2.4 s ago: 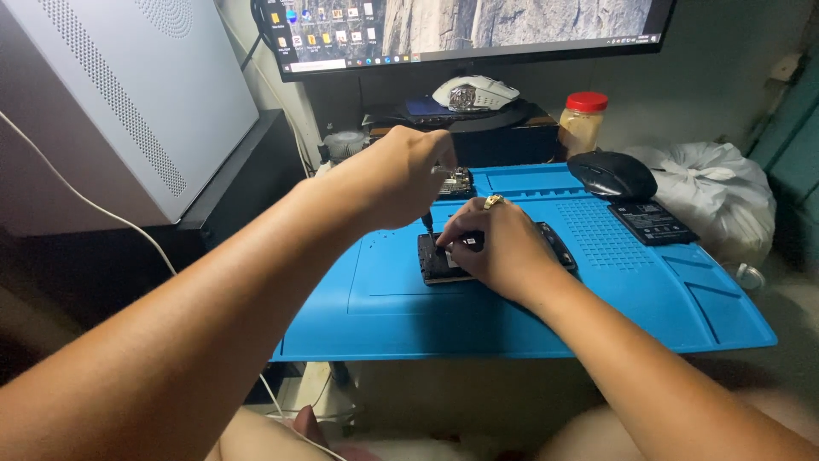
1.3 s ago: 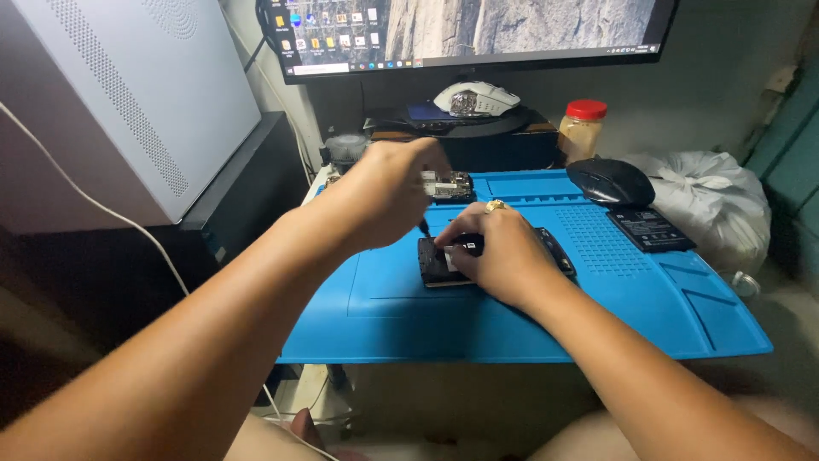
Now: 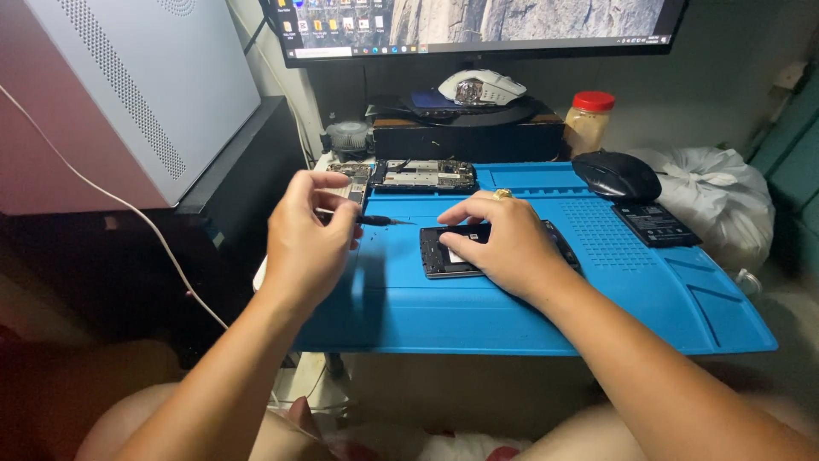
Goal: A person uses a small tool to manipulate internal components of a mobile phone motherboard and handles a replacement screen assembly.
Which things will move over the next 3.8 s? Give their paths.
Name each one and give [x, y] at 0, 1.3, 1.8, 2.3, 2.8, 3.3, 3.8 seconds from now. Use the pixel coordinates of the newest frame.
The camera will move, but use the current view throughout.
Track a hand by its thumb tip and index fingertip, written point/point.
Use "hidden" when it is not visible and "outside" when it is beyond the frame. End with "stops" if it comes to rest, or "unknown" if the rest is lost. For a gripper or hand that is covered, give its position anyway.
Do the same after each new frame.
small black precision screwdriver: [367, 220] [395, 229] [399, 208] [408, 215] [418, 210] stops
left hand: [352, 208]/[349, 184] [381, 215]/[379, 190] [385, 181]/[400, 142] [397, 186]/[416, 151] [421, 179]/[440, 164] [420, 173]/[437, 158] [412, 172]/[426, 163]
right hand: [448, 238]/[443, 224] [443, 244]/[443, 234] [433, 252]/[440, 238] [442, 243]/[443, 236] [449, 238]/[443, 234] stops

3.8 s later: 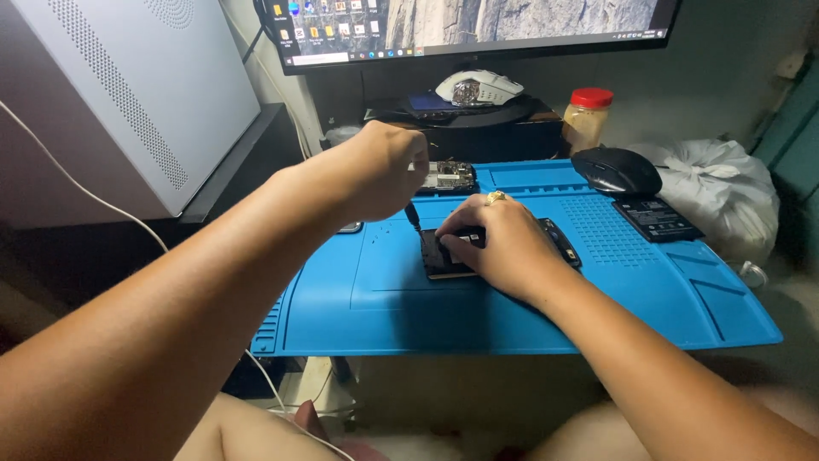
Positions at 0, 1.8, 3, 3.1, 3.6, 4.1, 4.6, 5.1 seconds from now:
small black precision screwdriver: [411, 211] [414, 220] [346, 219] [348, 218] [354, 213] [392, 223] [399, 225] [400, 223]
left hand: [408, 175]/[422, 165] [405, 173]/[430, 169] [329, 201]/[336, 184] [332, 199]/[338, 184] [343, 194]/[342, 173] [374, 207]/[375, 180] [384, 208]/[386, 179] [388, 203]/[390, 174]
right hand: [451, 239]/[443, 234] outside [444, 236]/[442, 234] [447, 235]/[443, 233] [448, 235]/[443, 230] [445, 243]/[444, 232] [450, 239]/[448, 239] [448, 246]/[447, 243]

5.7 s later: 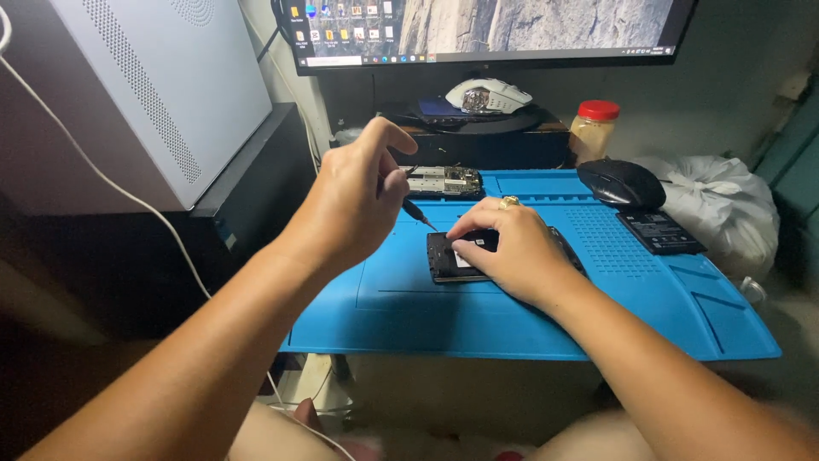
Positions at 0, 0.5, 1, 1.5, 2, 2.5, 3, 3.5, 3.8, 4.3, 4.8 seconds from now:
small black precision screwdriver: [409, 207] [413, 224] [422, 228] [427, 224] [424, 224] [423, 225] [421, 224] [424, 227] [423, 228] [334, 229] [344, 223]
left hand: [393, 171]/[409, 145] [399, 183]/[421, 158] [419, 187]/[443, 166] [431, 178]/[451, 172] [429, 183]/[445, 175] [420, 183]/[445, 172] [414, 192]/[435, 177] [416, 184]/[440, 173] [411, 186]/[438, 174] [315, 213]/[326, 191] [326, 205]/[333, 185]

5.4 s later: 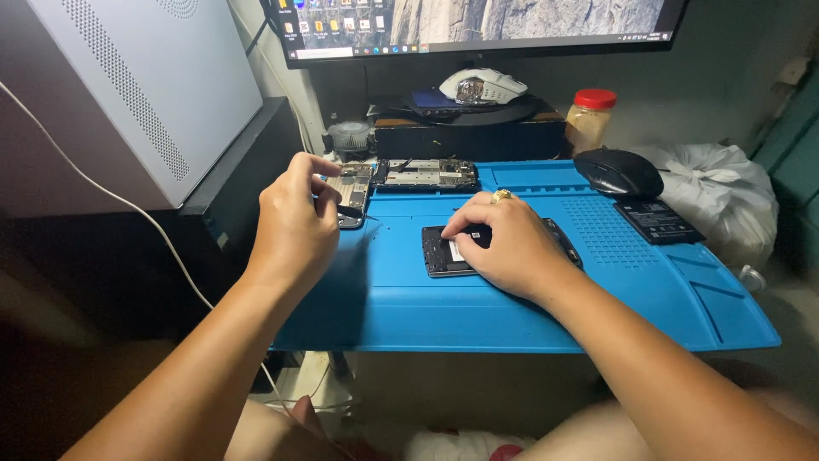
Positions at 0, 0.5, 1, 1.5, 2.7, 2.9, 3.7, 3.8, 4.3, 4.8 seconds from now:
small black precision screwdriver: [346, 210] [362, 203] [408, 212] [407, 212] [410, 211] [411, 212] [411, 210] [412, 204] [425, 198] [436, 198]
left hand: [326, 196]/[335, 173] [345, 188]/[351, 162] [393, 194]/[407, 162] [392, 195]/[407, 163] [395, 196]/[415, 158] [395, 197]/[415, 159] [395, 190]/[412, 153] [396, 179]/[413, 143] [412, 167]/[435, 135] [436, 159]/[458, 147]
right hand: [462, 236]/[447, 240] [453, 235]/[447, 226] [448, 237]/[448, 231] [447, 239]/[449, 237] [449, 245]/[448, 235] [450, 243]/[449, 237] [450, 244]/[448, 227] [450, 241]/[453, 218] stops

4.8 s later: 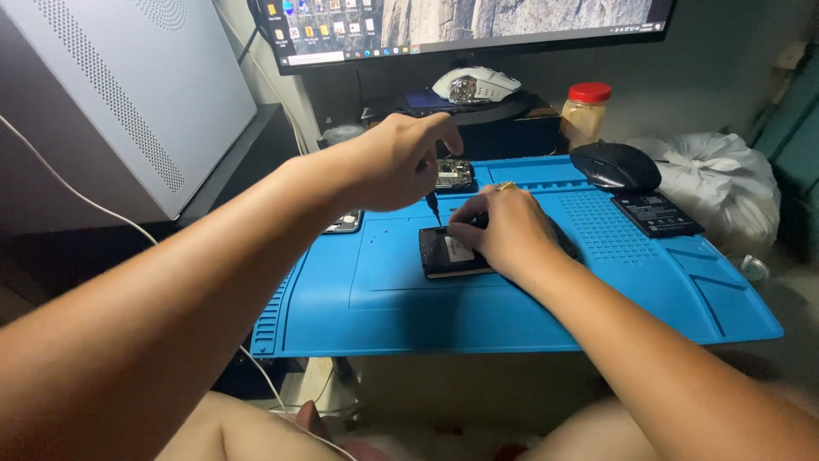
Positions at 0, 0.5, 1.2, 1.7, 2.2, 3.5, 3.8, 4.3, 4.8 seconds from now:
small black precision screwdriver: [431, 200] [431, 194] [429, 197] [431, 197] [435, 198] [373, 223] [369, 224] [369, 225] [354, 213]
black phone with open back and white label: [466, 252] [466, 252] [466, 252] [466, 252] [466, 252] [466, 252] [489, 252] [496, 246] [512, 208]
left hand: [429, 161]/[451, 148] [433, 155]/[445, 153] [430, 159]/[442, 156] [435, 156]/[447, 154] [435, 162]/[462, 154] [350, 213]/[353, 190] [347, 213]/[348, 191] [347, 213]/[346, 191] [331, 209]/[326, 191]
right hand: [455, 230]/[454, 221] [447, 227]/[448, 220] [441, 226]/[444, 219] [444, 222]/[445, 221] [442, 226]/[443, 219] [458, 276]/[451, 225] [450, 278]/[435, 219] [446, 282]/[436, 218] [525, 160]/[522, 121]

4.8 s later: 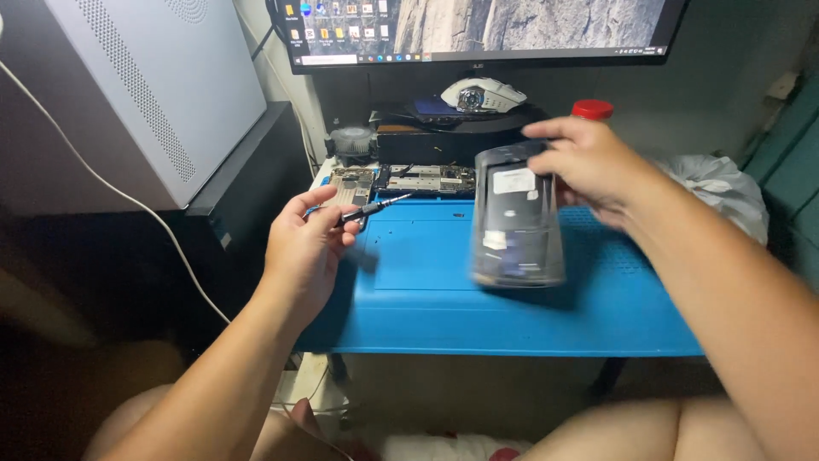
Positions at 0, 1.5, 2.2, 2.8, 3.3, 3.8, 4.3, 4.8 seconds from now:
small black precision screwdriver: [361, 213] [366, 214] [371, 224] [371, 222] [445, 211] [441, 215] [443, 220] [449, 221]
black phone with open back and white label: [517, 215] [492, 231] [458, 260] stops
left hand: [339, 207]/[334, 189] [343, 205]/[342, 191] [355, 216]/[356, 199] [354, 217]/[352, 197] [428, 203]/[424, 181] [424, 209]/[421, 188] [423, 213]/[426, 190] [430, 211]/[430, 188]
right hand: [532, 169]/[529, 131] [528, 226]/[529, 168] [485, 278]/[509, 227] [498, 221]/[498, 211] [491, 230]/[494, 212] [490, 230]/[490, 217] stops

